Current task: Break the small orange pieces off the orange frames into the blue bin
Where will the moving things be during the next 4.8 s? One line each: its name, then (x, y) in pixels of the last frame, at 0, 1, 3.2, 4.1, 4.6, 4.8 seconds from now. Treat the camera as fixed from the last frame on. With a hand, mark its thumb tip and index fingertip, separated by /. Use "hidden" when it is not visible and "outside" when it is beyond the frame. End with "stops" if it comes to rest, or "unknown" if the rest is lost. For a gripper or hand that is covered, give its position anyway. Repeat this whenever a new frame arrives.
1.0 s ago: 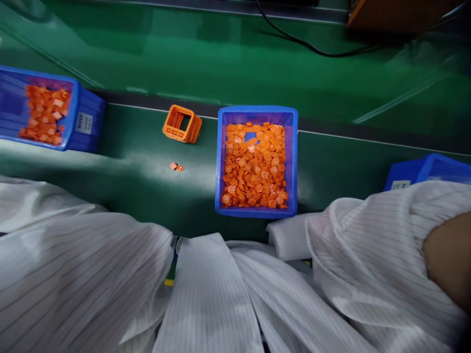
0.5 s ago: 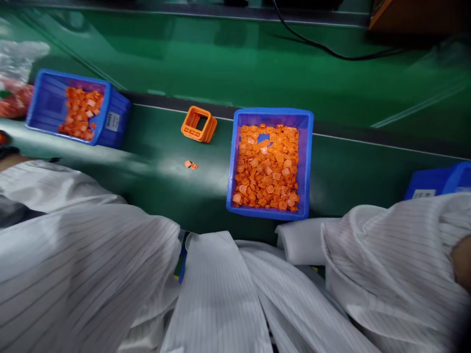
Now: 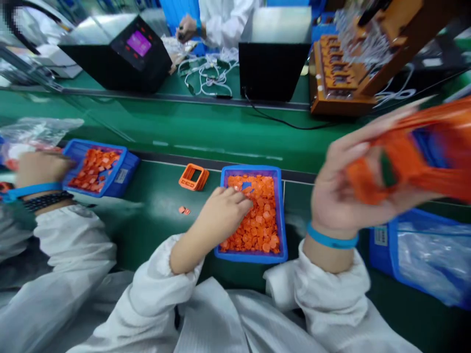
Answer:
stack of orange plastic frames: hidden (275, 187) (270, 185) (268, 170) stops
left hand: (245, 209)/(244, 209) (270, 169)/(267, 173) unknown

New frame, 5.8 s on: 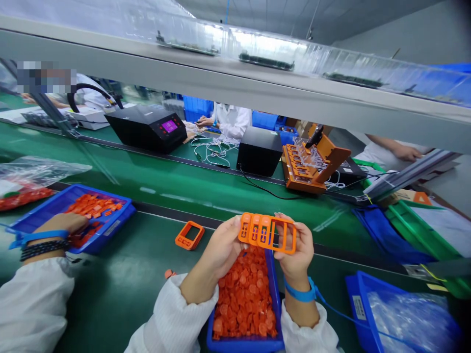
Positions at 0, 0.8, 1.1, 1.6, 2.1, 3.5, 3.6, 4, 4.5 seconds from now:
stack of orange plastic frames: (267, 232) (267, 233) (267, 233) (264, 233) (263, 234) (255, 230) (255, 232) (256, 233) (254, 240)
left hand: (242, 216)/(251, 223) (245, 217)/(252, 223) (246, 218)/(256, 220) (246, 219)/(260, 221) (246, 224)/(261, 223) (246, 225)/(256, 227) (246, 225)/(256, 228) (246, 219)/(255, 227) (254, 251)/(257, 222)
right hand: (276, 258)/(292, 226) (274, 259)/(290, 227) (271, 257)/(287, 226) (268, 258)/(279, 223) (268, 256)/(277, 222) (274, 235)/(270, 215) (272, 229)/(262, 220) (274, 234)/(266, 237) (265, 241)/(258, 242)

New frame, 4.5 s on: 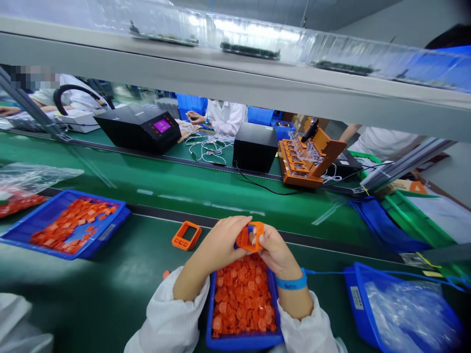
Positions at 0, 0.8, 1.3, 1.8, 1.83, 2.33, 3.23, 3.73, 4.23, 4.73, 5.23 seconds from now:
stack of orange plastic frames: (250, 237) (154, 250) (114, 274) (116, 268) (116, 268) (120, 263) (117, 266) (120, 265) (134, 271) stops
stack of orange plastic frames: (186, 235) (186, 235) (186, 235) (186, 235) (186, 235) (186, 235) (186, 235) (186, 235) (191, 236) (195, 235) (262, 249)
left hand: (250, 248)/(252, 219) (162, 256)/(151, 235) (119, 279)/(103, 272) unknown
right hand: (259, 238)/(254, 238) (253, 238)/(255, 228) (262, 243)/(270, 235) (261, 243)/(268, 233) (261, 243)/(266, 233) (259, 241)/(263, 229) (259, 244)/(262, 231) (258, 245)/(259, 231) (260, 245)/(262, 231) (261, 240)/(262, 227) (260, 262)/(243, 224)

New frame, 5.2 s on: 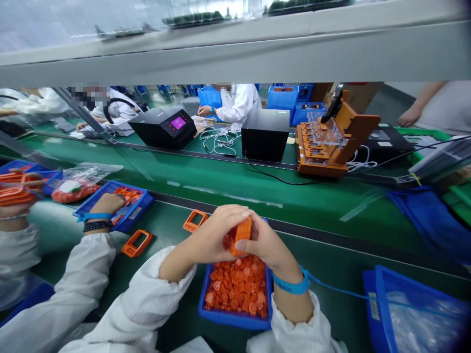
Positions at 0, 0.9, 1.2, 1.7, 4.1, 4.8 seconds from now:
stack of orange plastic frames: (239, 235) (287, 223) (297, 236) (284, 221) (272, 229) (266, 231)
left hand: (244, 249)/(252, 214) (246, 265)/(254, 243) (244, 267)/(250, 262) (245, 240)/(255, 238) (239, 256)/(251, 244) (243, 253)/(247, 253)
right hand: (233, 247)/(230, 212) (294, 240)/(266, 203) (311, 259)/(279, 209) (281, 237)/(278, 197) (272, 251)/(286, 205) (269, 259)/(280, 206)

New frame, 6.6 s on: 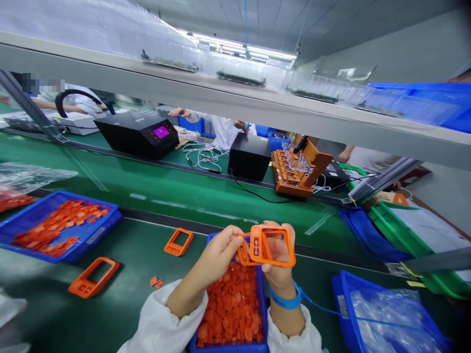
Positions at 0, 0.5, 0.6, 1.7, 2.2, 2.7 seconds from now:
stack of orange plastic frames: (266, 246) (263, 247) (264, 247) (295, 255) (293, 254) (291, 253)
right hand: (265, 272)/(281, 227) (264, 275)/(279, 228) (265, 274)/(280, 228) (302, 281)/(313, 235) (303, 280)/(309, 234) (297, 279)/(306, 232)

